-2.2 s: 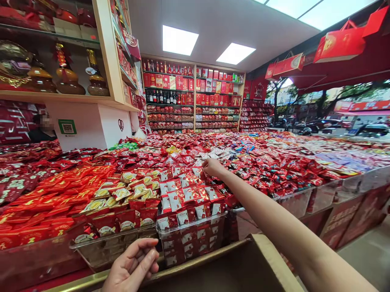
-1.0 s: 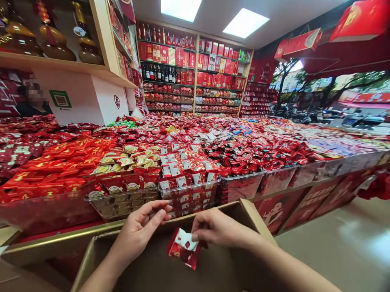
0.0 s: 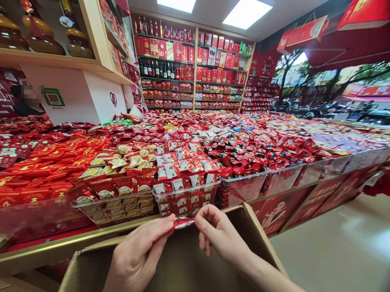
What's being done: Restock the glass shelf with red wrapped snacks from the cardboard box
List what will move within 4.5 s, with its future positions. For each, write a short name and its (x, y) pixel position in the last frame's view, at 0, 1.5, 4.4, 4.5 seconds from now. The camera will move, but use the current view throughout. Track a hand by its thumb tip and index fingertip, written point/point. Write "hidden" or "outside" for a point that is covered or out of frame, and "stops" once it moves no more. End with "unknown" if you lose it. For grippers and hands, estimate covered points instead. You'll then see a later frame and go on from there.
red and white snack packet: (183, 222) (194, 144) hidden hidden
left hand: (168, 238)/(176, 224) (155, 218)/(158, 208) (158, 223)/(166, 220) (159, 223)/(166, 220)
right hand: (196, 216)/(198, 223) (195, 148)/(194, 146) unknown

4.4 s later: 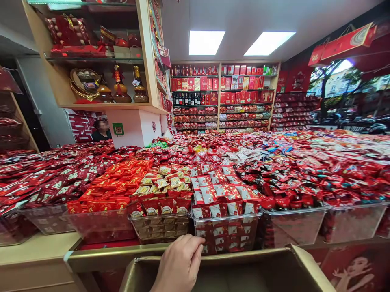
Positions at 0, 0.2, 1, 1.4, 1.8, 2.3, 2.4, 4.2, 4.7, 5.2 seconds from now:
red and white snack packet: hidden hidden hidden (211, 260) (209, 251) (208, 244) (211, 246) (224, 155) hidden hidden
left hand: (199, 247)/(206, 245) (200, 247)/(206, 245) (194, 236)/(204, 239) (207, 245)/(209, 257) (188, 235)/(204, 232) (211, 248)/(204, 221) (213, 251)/(202, 219) unknown

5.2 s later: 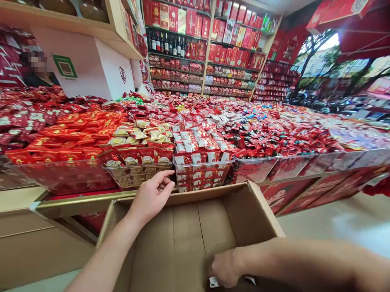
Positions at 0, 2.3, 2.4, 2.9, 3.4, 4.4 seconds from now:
red and white snack packet: hidden (192, 107) (188, 108) (172, 123) (180, 114) (187, 123)
left hand: (175, 183)/(175, 173) (175, 182)/(175, 189) (175, 182)/(175, 189) (173, 185)/(174, 191) (173, 185)/(174, 190) (173, 185)/(173, 187)

